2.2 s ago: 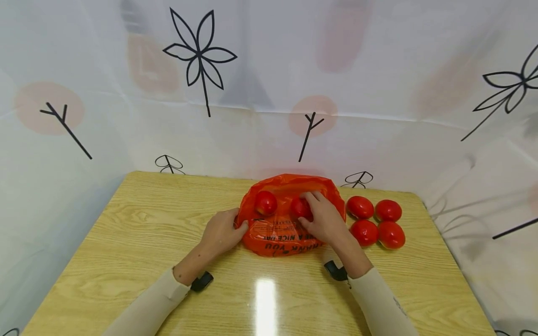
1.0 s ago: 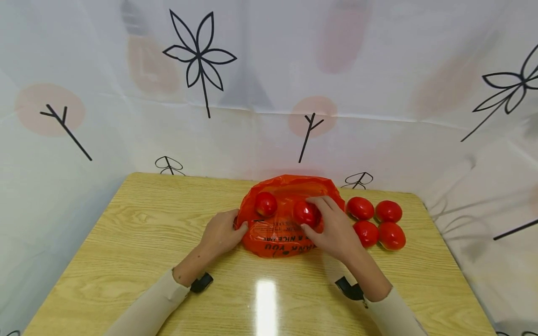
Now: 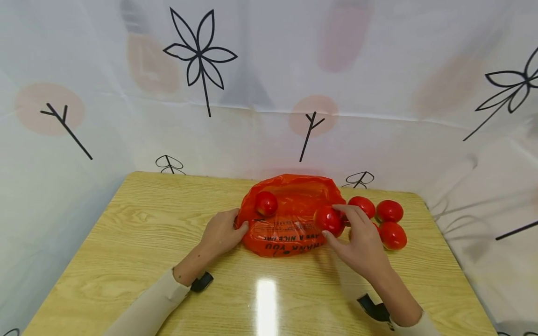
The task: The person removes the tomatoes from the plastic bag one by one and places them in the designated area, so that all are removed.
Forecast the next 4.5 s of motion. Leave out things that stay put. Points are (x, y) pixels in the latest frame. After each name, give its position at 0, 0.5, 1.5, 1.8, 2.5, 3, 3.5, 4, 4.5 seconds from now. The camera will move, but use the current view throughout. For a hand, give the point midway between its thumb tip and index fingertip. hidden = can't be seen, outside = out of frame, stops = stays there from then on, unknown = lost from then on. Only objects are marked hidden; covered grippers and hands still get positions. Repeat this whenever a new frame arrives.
red tomato: (329, 220) (337, 226) (347, 235) (351, 237) (365, 238) (364, 245) (364, 249) (367, 257) (371, 258)
right hand: (337, 222) (347, 227) (357, 236) (360, 238) (373, 241) (372, 246) (370, 250) (372, 260) (378, 263)

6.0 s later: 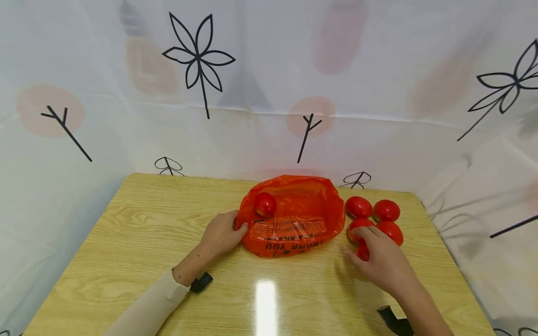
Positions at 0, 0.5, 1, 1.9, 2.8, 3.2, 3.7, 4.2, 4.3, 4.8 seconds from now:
right hand: (357, 246) (345, 236) (342, 231) (322, 219) (304, 215) (298, 212) (291, 211) (280, 209) (279, 209) (274, 210)

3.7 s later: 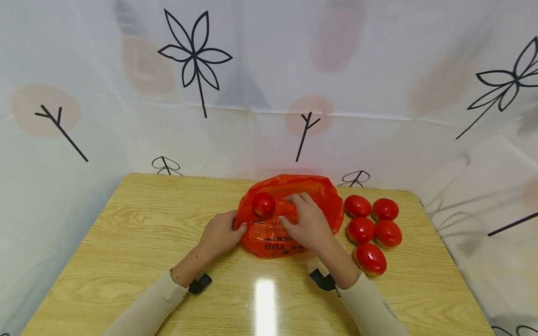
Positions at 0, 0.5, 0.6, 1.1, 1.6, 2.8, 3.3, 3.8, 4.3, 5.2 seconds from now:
red tomato: (263, 204) (263, 204) (263, 204) (263, 205) (263, 208) (265, 211) (267, 214) (271, 217) (274, 221) (281, 230)
right hand: (290, 210) (279, 208) (277, 208) (273, 209) (272, 211) stops

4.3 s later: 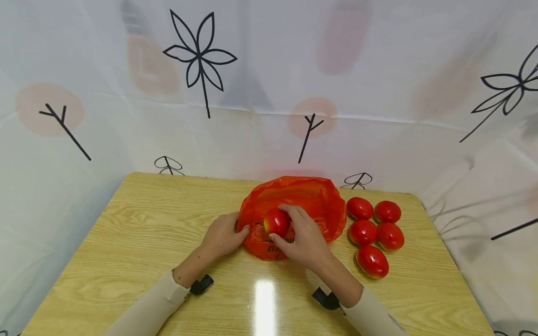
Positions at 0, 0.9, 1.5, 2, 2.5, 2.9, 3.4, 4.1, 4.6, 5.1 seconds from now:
red tomato: (277, 222) (284, 231) (295, 237) (299, 238) (305, 239) (311, 237) (320, 238) (334, 238) (348, 232) (358, 228)
right hand: (282, 223) (290, 232) (302, 240) (306, 240) (312, 241) (318, 238) (328, 239) (343, 238) (357, 234) (368, 229)

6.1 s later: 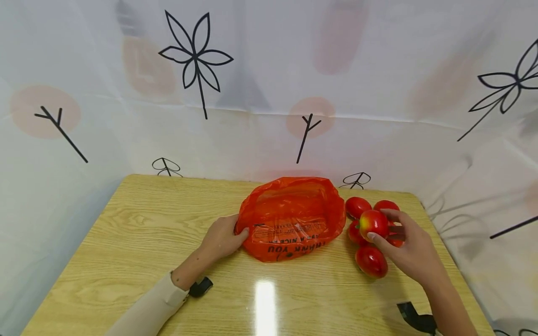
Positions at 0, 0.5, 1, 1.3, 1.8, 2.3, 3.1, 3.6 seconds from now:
red tomato: (373, 225) (378, 227) (377, 229) (384, 227) (394, 229) (396, 237) (403, 254) hidden
right hand: (383, 224) (385, 227) (385, 228) (392, 226) (402, 227) (403, 236) (408, 254) unknown

